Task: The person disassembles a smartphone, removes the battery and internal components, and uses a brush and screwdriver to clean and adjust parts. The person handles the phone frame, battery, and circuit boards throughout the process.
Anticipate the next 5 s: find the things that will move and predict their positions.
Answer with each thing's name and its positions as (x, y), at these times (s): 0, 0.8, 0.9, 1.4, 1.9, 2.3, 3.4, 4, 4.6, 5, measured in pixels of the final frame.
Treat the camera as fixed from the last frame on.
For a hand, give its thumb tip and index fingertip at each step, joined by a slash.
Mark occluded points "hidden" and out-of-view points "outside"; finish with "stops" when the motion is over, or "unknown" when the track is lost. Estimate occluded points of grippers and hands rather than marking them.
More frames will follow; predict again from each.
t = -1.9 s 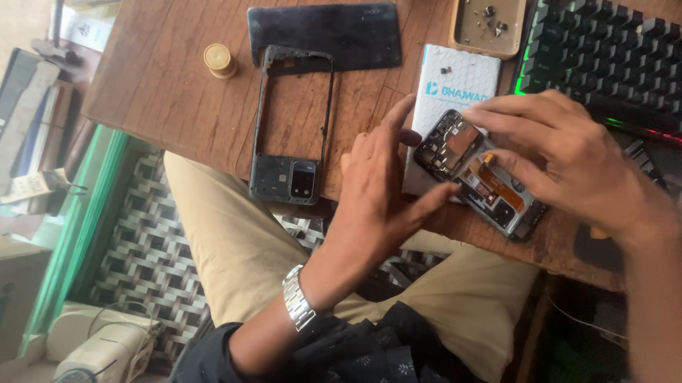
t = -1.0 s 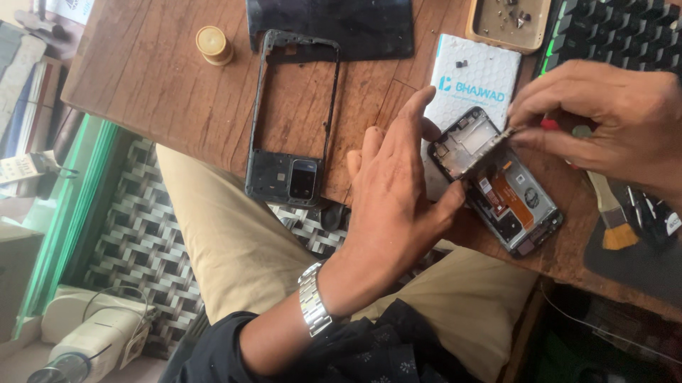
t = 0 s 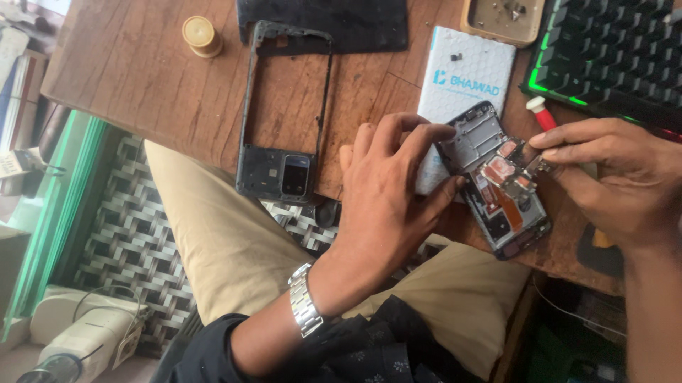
phone circuit board with copper patches: (511, 172) (504, 173) (507, 171) (506, 171) (508, 170) (499, 172) (499, 168) (499, 170) (497, 171) (504, 165)
black phone frame with camera cover: (285, 113) (285, 113) (285, 113) (285, 113) (285, 113) (265, 124) (273, 125) stops
left hand: (454, 184)/(450, 134) (465, 171)/(491, 151) (467, 168)/(501, 153) (487, 184)/(490, 172) (461, 166)/(486, 136) (401, 117)/(396, 106) (366, 130)/(385, 91) (478, 211)/(460, 168) (493, 213)/(461, 163) (483, 198)/(462, 160)
right hand: (547, 151)/(552, 156) (543, 157)/(547, 168) (542, 158)/(547, 168) (538, 157)/(546, 168) (538, 155)/(546, 167) (538, 156)/(545, 166) (537, 156)/(540, 162) (539, 157)/(544, 164) (528, 164)/(541, 165) (523, 133)/(520, 117)

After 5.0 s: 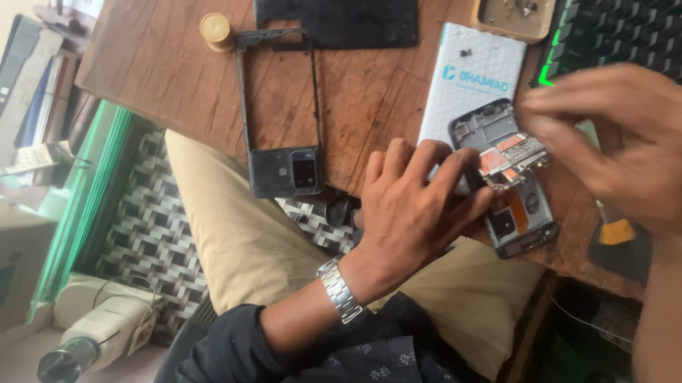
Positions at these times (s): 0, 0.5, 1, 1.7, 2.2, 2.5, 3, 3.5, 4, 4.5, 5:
phone circuit board with copper patches: (511, 160) (502, 170) (514, 159) (517, 152) (507, 126) (510, 128) (509, 132) (521, 160) (521, 163) (524, 160) (527, 159)
left hand: (489, 193)/(469, 154) (493, 189)/(471, 156) (501, 192)/(483, 156) (495, 177)/(489, 143) (479, 136)/(480, 114) (484, 136)/(484, 117) (491, 151)/(496, 125) (473, 193)/(513, 172) (471, 212)/(511, 182) (476, 215)/(511, 182) (479, 212)/(516, 180)
right hand: (532, 127)/(529, 111) (432, 113)/(432, 97) (526, 125)/(532, 114) (578, 164)/(594, 164) (556, 136)/(564, 133) (556, 148)/(561, 140) (556, 154)/(565, 149) (572, 169)/(619, 152) (548, 186)/(580, 155) (544, 180)/(577, 137) (551, 182)/(598, 139)

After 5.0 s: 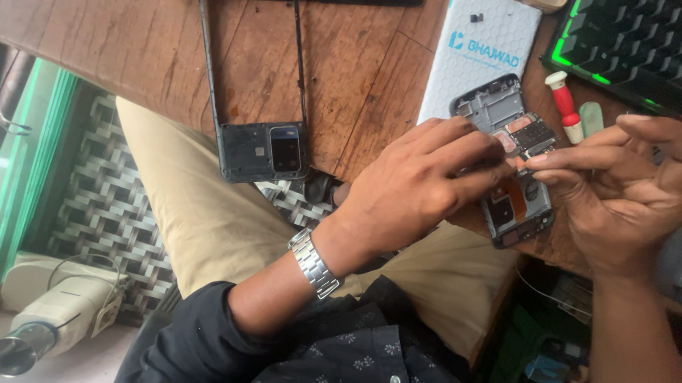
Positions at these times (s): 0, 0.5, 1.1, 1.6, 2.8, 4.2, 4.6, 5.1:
right hand: (545, 165)/(599, 120) (540, 162)/(551, 153) (536, 166)/(549, 159) (531, 159)/(545, 158) (537, 166)/(586, 148) (523, 176)/(531, 174) (531, 168)/(543, 161) (526, 172)/(542, 160)

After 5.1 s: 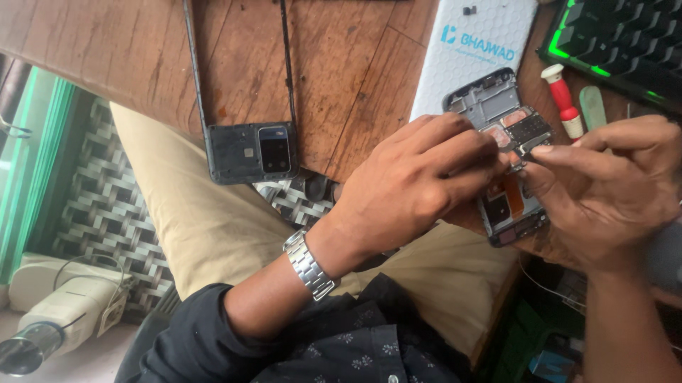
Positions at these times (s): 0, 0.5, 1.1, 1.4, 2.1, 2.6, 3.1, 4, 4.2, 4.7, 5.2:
left hand: (465, 193)/(503, 160) (450, 198)/(493, 159) (449, 185)/(495, 148) (461, 164)/(497, 132) (455, 168)/(502, 130) (455, 177)/(502, 144) (456, 178)/(499, 146) (454, 180)/(496, 149) stops
right hand: (525, 169)/(542, 157) (512, 168)/(539, 157) (506, 169)/(533, 156) (500, 156)/(526, 130) (513, 145)/(522, 130) (511, 166)/(518, 149) (516, 172)/(519, 154) (509, 163)/(523, 152) (506, 157)/(522, 149) (511, 158)/(528, 151) (513, 153)/(530, 151)

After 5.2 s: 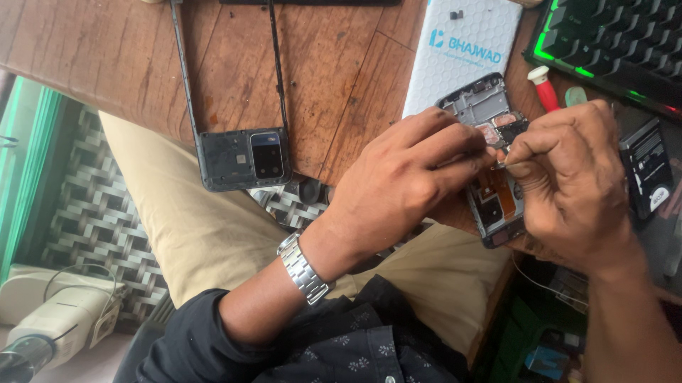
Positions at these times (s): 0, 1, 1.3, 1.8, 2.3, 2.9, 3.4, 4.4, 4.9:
left hand: (446, 183)/(485, 152) (451, 185)/(488, 154) (450, 185)/(489, 156) (452, 185)/(488, 155) (448, 184)/(489, 150) (452, 183)/(490, 152) (455, 189)/(491, 153) (455, 184)/(493, 150) (445, 204)/(475, 157)
right hand: (502, 153)/(519, 151) (510, 146)/(529, 152) (507, 150)/(527, 151) (503, 156)/(523, 149) (503, 156)/(521, 150) (506, 160)/(526, 150) (511, 157)/(525, 151) (507, 163)/(517, 149) (491, 167)/(502, 157)

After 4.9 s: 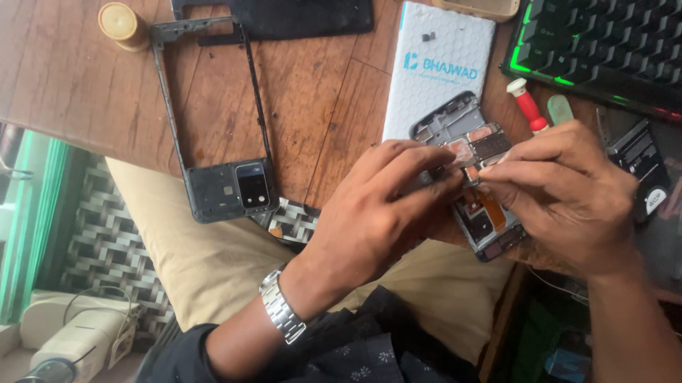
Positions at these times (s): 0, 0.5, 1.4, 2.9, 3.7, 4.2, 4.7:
phone circuit board with copper patches: (478, 151) (483, 148) (484, 146) (489, 145) stops
left hand: (435, 221)/(460, 175) (433, 214)/(462, 174) (440, 204)/(466, 175) (437, 206)/(467, 172) (441, 204)/(467, 170) stops
right hand: (481, 181)/(490, 171) (488, 187)/(480, 178) (501, 179)/(496, 161) (509, 181)/(503, 170) (499, 181)/(502, 165) stops

